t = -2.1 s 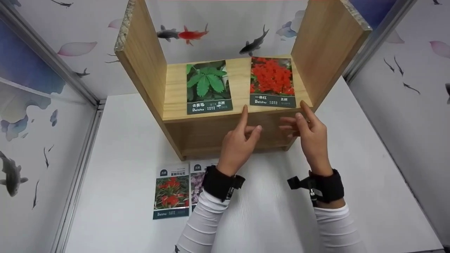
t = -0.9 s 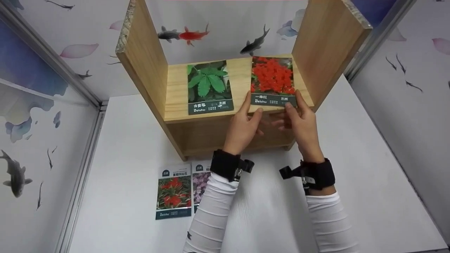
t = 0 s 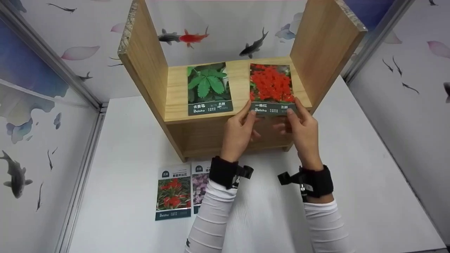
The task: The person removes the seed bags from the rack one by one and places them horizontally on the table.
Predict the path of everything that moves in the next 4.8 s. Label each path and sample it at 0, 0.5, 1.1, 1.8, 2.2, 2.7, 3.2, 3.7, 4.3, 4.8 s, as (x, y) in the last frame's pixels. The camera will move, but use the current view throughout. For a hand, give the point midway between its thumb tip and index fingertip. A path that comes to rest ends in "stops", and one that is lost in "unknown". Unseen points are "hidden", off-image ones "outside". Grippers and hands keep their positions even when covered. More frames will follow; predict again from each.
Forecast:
red salvia flower seed bag: (272, 90) (272, 96) (273, 107) (276, 118) (277, 126) (277, 135) (271, 144) (270, 151) (262, 159) (256, 163)
left hand: (255, 106) (254, 113) (253, 126) (254, 140) (254, 148) (252, 159) (247, 169) (248, 181) (243, 183) (240, 185)
right hand: (295, 105) (294, 112) (296, 124) (300, 137) (301, 143) (301, 151) (294, 159) (294, 166) (284, 170) (276, 175)

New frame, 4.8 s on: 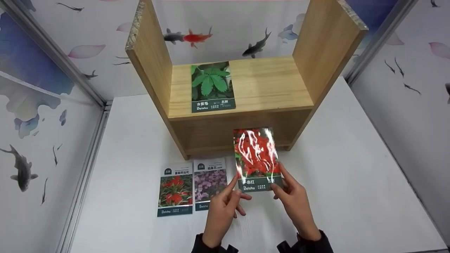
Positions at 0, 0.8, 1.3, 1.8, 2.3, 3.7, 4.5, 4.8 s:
red salvia flower seed bag: (257, 160) (253, 166) (249, 172) (248, 177) stops
left hand: (242, 181) (241, 189) (238, 195) (238, 197) (239, 199) stops
right hand: (278, 173) (274, 178) (269, 182) (267, 186) (266, 189) (264, 190) (265, 188) (266, 187)

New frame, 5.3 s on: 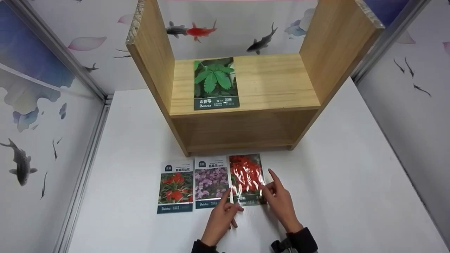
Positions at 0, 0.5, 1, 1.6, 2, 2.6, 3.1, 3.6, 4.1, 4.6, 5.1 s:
left hand: (238, 194) (216, 172) (203, 156) (198, 134) (199, 121) (200, 110) (199, 100) (205, 98) (205, 98) (206, 99) (207, 106)
right hand: (268, 177) (273, 165) (275, 151) (281, 127) (274, 118) (260, 107) (251, 104) (246, 100) (241, 100) (239, 101) (245, 106)

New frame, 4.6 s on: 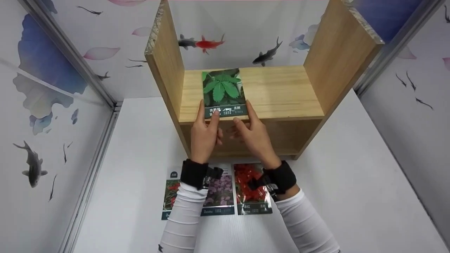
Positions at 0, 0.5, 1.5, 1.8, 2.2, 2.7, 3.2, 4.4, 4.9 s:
green mimosa leaf seed bag: (224, 93) (227, 99) (233, 112) (234, 117) (236, 122) (245, 130) (255, 141) (273, 154) (279, 165)
left hand: (214, 107) (215, 114) (218, 130) (221, 137) (222, 144) (229, 152) (240, 164) (256, 176) (265, 186)
right hand: (246, 110) (251, 114) (260, 128) (262, 132) (262, 138) (272, 145) (280, 152) (296, 170) (301, 178)

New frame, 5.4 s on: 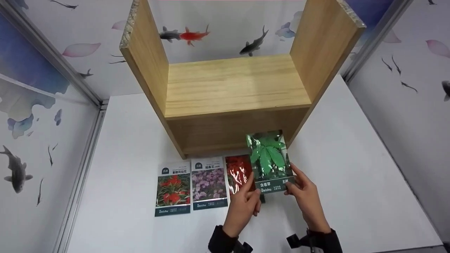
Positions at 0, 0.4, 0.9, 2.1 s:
green mimosa leaf seed bag: (271, 162) (274, 170) (277, 175) (280, 175)
left hand: (260, 180) (265, 185) (268, 188) (273, 185)
right hand: (291, 173) (294, 181) (297, 186) (296, 185)

